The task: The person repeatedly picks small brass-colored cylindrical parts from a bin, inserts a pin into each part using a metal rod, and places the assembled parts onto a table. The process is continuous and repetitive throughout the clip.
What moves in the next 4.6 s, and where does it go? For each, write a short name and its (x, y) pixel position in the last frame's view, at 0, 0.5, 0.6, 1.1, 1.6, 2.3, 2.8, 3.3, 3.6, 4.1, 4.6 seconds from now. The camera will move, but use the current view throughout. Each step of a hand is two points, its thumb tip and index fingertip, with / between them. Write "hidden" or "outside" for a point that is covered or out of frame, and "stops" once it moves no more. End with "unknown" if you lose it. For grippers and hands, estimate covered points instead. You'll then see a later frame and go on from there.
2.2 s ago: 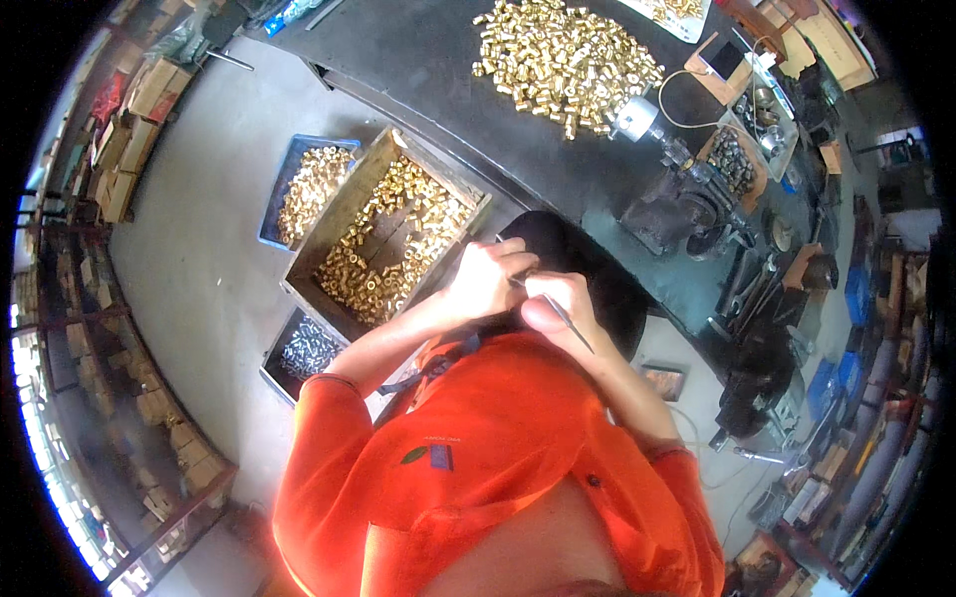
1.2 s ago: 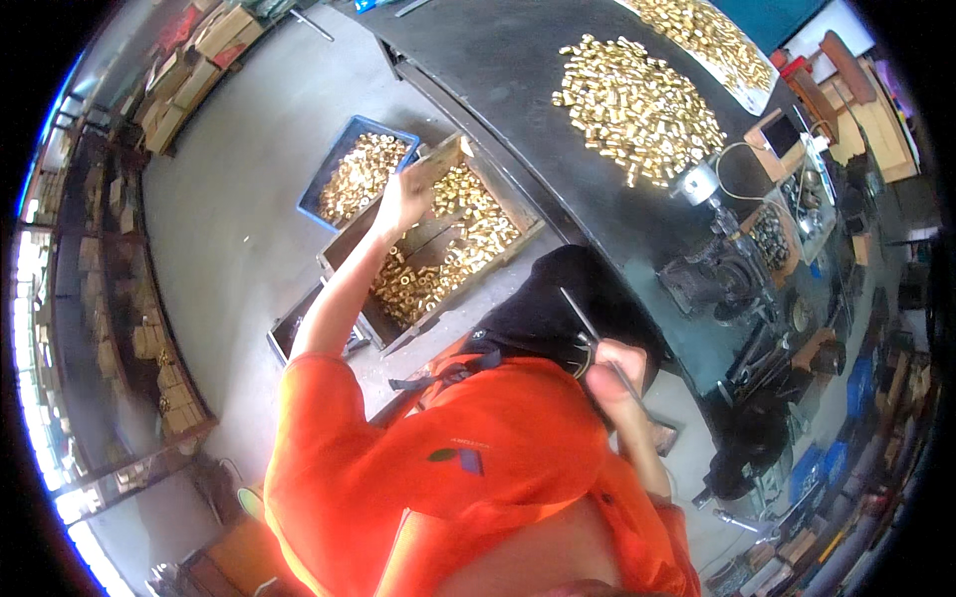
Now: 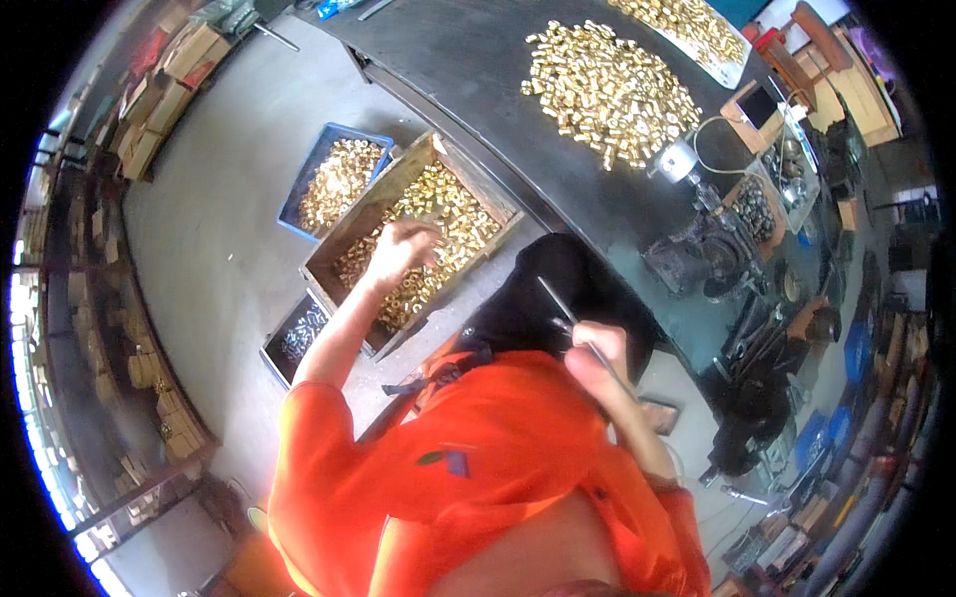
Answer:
long thin metal rod: (587, 340) (589, 339) (590, 337) (585, 333) (594, 330) (583, 346) (629, 349) (607, 347) (595, 344) stops
short steel pin: (563, 325) (563, 318) (563, 316) (564, 315) (572, 312) (545, 327) (602, 327) (580, 328) (571, 331) stops
small brass fitting: (435, 239) (544, 307) (542, 304) (553, 306) (561, 300) (527, 288) (548, 198) hidden hidden hidden hidden
small brass fitting: hidden hidden hidden hidden hidden hidden hidden hidden hidden (389, 232) (435, 228)
left hand: (432, 237)/(440, 235) (539, 302)/(544, 312) (538, 312)/(540, 315) (549, 295)/(548, 311) (556, 305)/(560, 297) (522, 297)/(535, 280) (550, 203)/(553, 188) (551, 112)/(543, 103) (386, 224)/(388, 222) (387, 240)/(385, 234) (423, 229)/(427, 227)
right hand: (567, 356)/(590, 355) (572, 349)/(590, 350) (570, 348)/(589, 349) (566, 343)/(583, 345) (572, 343)/(591, 344) (559, 355)/(577, 356) (602, 356)/(623, 361) (589, 359)/(609, 362) (574, 362)/(601, 360) (575, 363)/(600, 361) (569, 357)/(594, 358)

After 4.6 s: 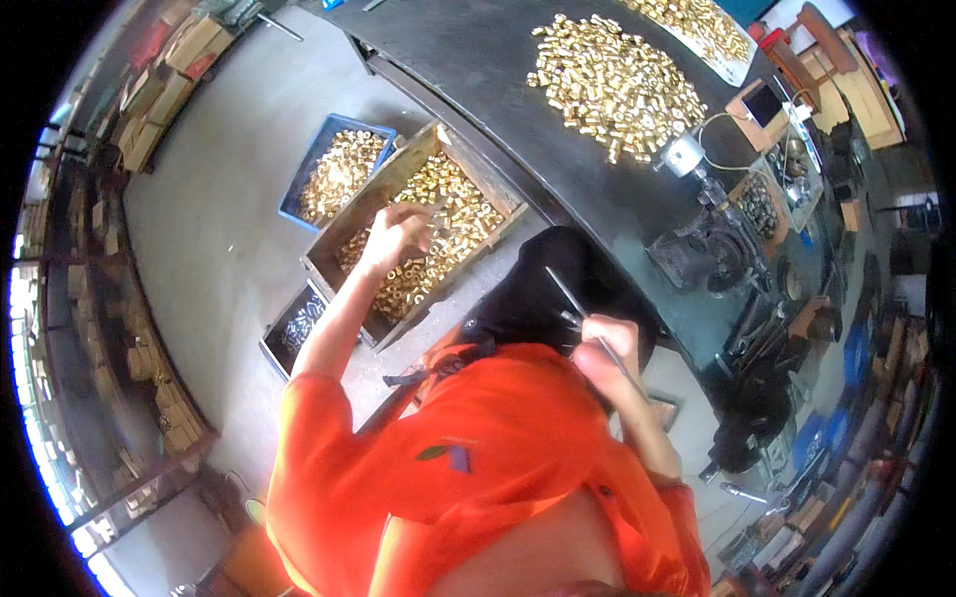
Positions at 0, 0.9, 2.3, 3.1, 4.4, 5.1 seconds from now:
long thin metal rod: (597, 336) (586, 325) (573, 325) (616, 341) (604, 332) (595, 328)
short steel pin: (572, 319) (563, 305) (538, 301) (588, 327) (579, 319) (569, 312)
small brass fitting: (438, 219) (554, 295) (538, 283) (547, 178) hidden hidden
small brass fitting: hidden hidden hidden hidden (396, 214) (508, 258)
left hand: (426, 220)/(430, 218) (558, 301)/(560, 294) (532, 290)/(543, 274) (550, 186)/(549, 177) (401, 223)/(394, 223) (500, 256)/(510, 252)
right hand: (572, 349)/(598, 350) (565, 332)/(578, 334) (550, 327)/(566, 328) (593, 356)/(615, 360) (582, 354)/(609, 350) (575, 345)/(597, 345)

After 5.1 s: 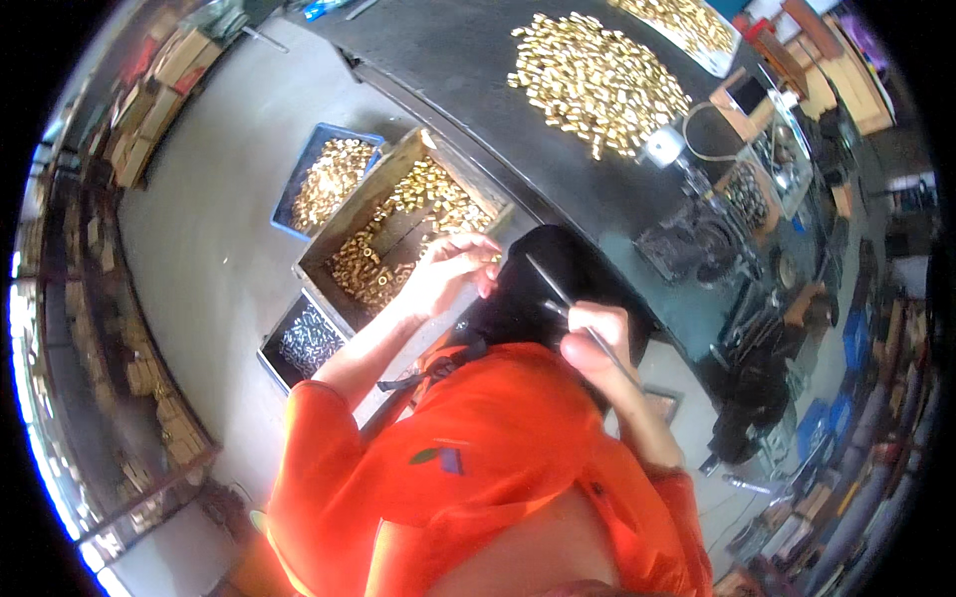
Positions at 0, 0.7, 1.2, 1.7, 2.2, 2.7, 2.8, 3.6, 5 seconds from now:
long thin metal rod: (584, 324) (580, 325) (600, 337) (572, 329) (606, 335) (599, 335) (595, 333) (585, 331) (577, 324)
short steel pin: (557, 309) (558, 307) (575, 329) (537, 308) (579, 320) (572, 319) (571, 320) (559, 318) (548, 306)
small brass fitting: (494, 258) (553, 300) (517, 266) (532, 284) (546, 164) hidden hidden hidden hidden
small brass fitting: hidden hidden hidden hidden hidden hidden hidden (382, 212) (506, 281)
left hand: (486, 256)/(496, 252) (553, 301)/(557, 294) (516, 276)/(525, 257) (528, 292)/(542, 278) (548, 170)/(546, 157) (513, 93)/(507, 78) (449, 127)/(443, 119) (383, 219)/(376, 211) (494, 269)/(513, 273)
right hand: (564, 342)/(587, 341) (560, 331)/(575, 335) (585, 365)/(609, 366) (550, 332)/(568, 335) (587, 351)/(609, 355) (582, 346)/(600, 351) (579, 350)/(601, 352) (561, 348)/(588, 349) (558, 336)/(578, 337)

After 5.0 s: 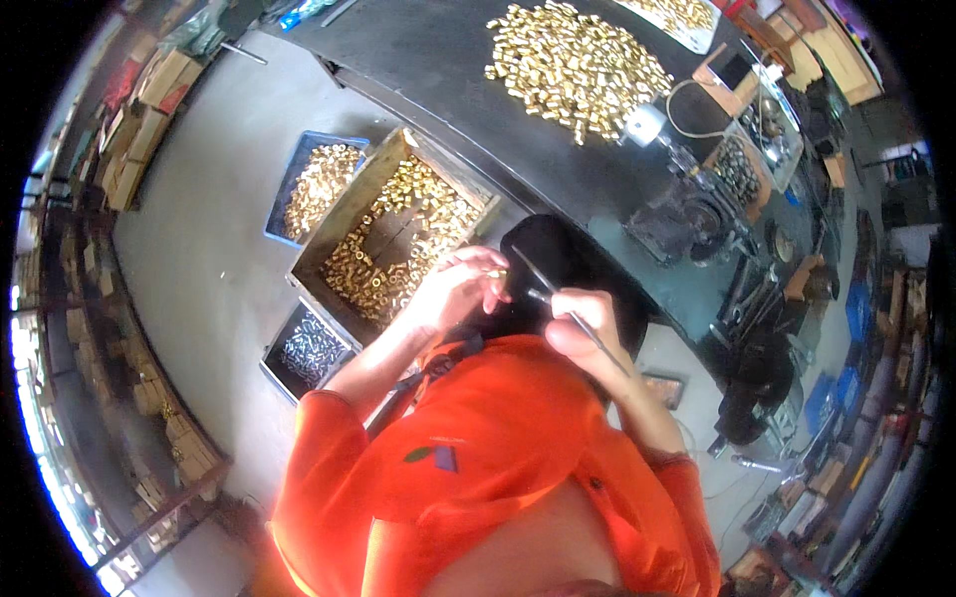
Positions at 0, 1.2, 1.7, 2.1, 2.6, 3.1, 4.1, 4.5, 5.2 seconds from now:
long thin metal rod: (571, 312) (588, 331) (553, 308) (605, 327) (591, 322) (573, 315) stops
short steel pin: (539, 296) (558, 318) (518, 287) (573, 316) (564, 309) (547, 308) (542, 305) (545, 299) (552, 299)
small brass fitting: (496, 273) (503, 256) (526, 276) (495, 204) hidden hidden hidden hidden hidden
small brass fitting: hidden hidden hidden hidden hidden hidden (451, 243) (521, 290) (544, 290)
left hand: (482, 263)/(503, 265) (502, 263)/(511, 247) (518, 286)/(533, 264) (497, 211)/(498, 196) (565, 49)/(559, 36) (356, 232)/(359, 222) (444, 242)/(450, 239) (516, 261)/(523, 290) (544, 293)/(547, 287)
right hand: (552, 326)/(572, 325) (569, 351)/(591, 350) (532, 312)/(548, 314) (585, 349)/(612, 350) (577, 336)/(595, 338) (554, 338)/(583, 335) (550, 338)/(577, 335) (555, 333)/(577, 332) (554, 324)/(572, 326)

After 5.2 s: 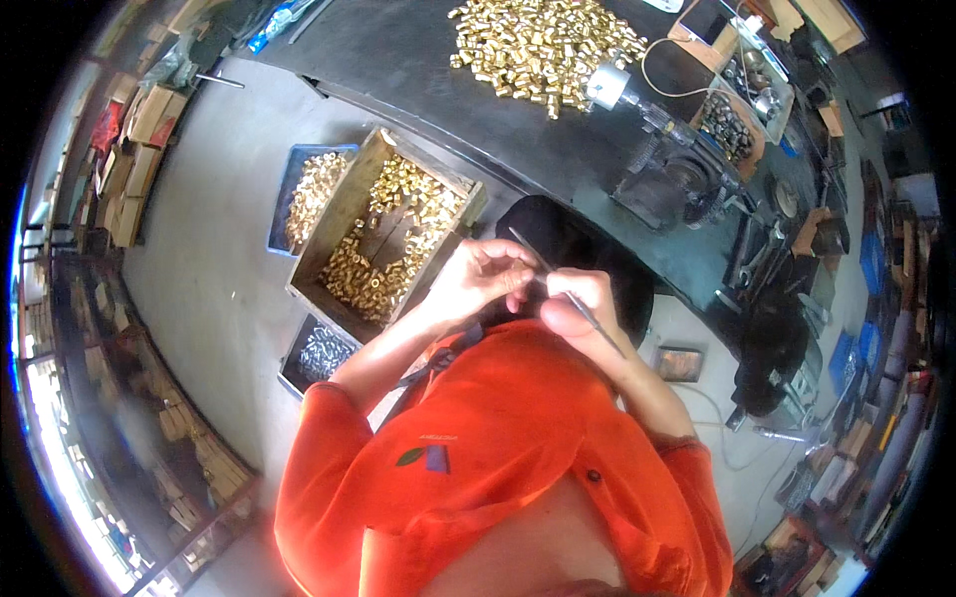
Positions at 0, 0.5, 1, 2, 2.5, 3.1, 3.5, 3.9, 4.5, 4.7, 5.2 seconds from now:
long thin metal rod: (568, 293) (570, 323) (591, 295) (582, 303) (568, 306) (556, 301) (570, 296) (562, 292) (575, 308) (575, 321) (549, 282)
short steel pin: (541, 279) (530, 308) (558, 281) (554, 295) (537, 300) (526, 295) (533, 278) (538, 279) (548, 306) (542, 312) (512, 268)
small brass fitting: (530, 272) (491, 245) (497, 199) hidden hidden hidden hidden hidden hidden hidden hidden
small brass fitting: hidden hidden hidden hidden (371, 225) (421, 236) (509, 270) (528, 273) (493, 240) (492, 241) (522, 257)
left hand: (530, 275)/(534, 268) (492, 253)/(496, 237) (497, 205)/(501, 188) (444, 131)/(451, 110) (375, 231)/(373, 228) (414, 238)/(418, 225) (495, 248)/(515, 270) (524, 274)/(528, 271) (497, 249)/(500, 232) (494, 247)/(498, 233) (520, 264)/(527, 244)
right hand: (545, 305)/(565, 305) (546, 344)/(573, 338) (571, 310)/(596, 312) (562, 333)/(595, 325) (544, 334)/(579, 323) (536, 326)/(570, 318) (551, 313)/(572, 311) (548, 310)/(561, 308) (560, 346)/(589, 340) (556, 348)/(586, 342) (533, 294)/(549, 294)

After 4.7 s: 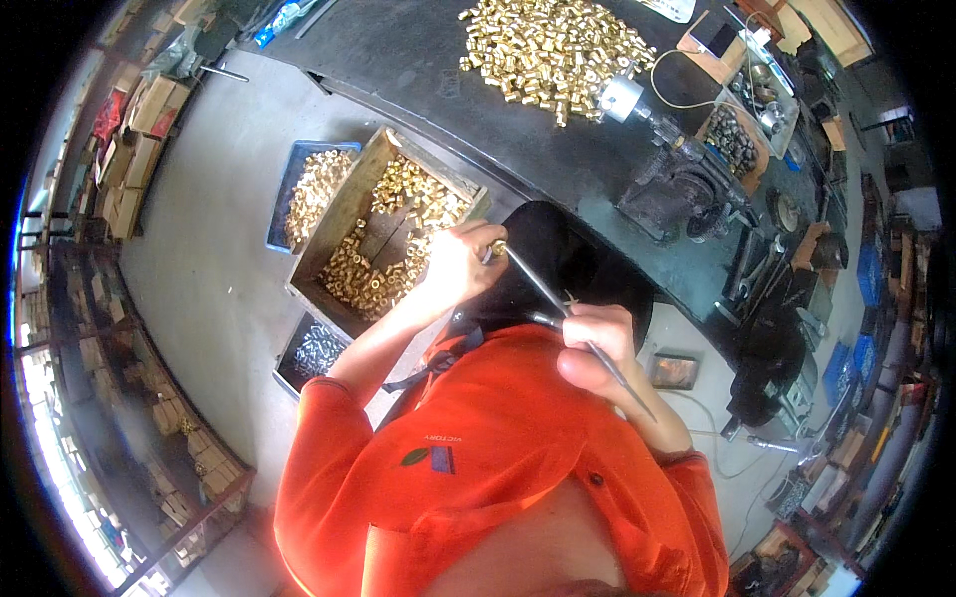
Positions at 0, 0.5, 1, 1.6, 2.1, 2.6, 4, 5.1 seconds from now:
long thin metal rod: (580, 331) (554, 291) (589, 315) (581, 309) (579, 307) (581, 309) (575, 300) (606, 303)
short steel pin: (547, 321) (517, 275) (556, 302) (553, 302) (552, 298) (554, 299) (551, 284) (575, 287)
small brass fitting: (497, 246) (527, 264) (552, 86) hidden hidden hidden hidden hidden
small brass fitting: hidden hidden hidden hidden hidden (378, 204) (541, 278) (521, 205)
left hand: (499, 253)/(504, 239) (525, 271)/(532, 251) (554, 98)/(553, 86) (374, 204)/(371, 184) (391, 207)/(377, 202) (385, 205)/(380, 205) (547, 292)/(547, 279) (519, 208)/(525, 196)
right hand: (560, 358)/(589, 352) (537, 302)/(554, 303) (574, 331)/(595, 331) (565, 334)/(592, 329) (556, 330)/(589, 326) (565, 333)/(588, 327) (555, 310)/(575, 311) (587, 318)/(610, 320)

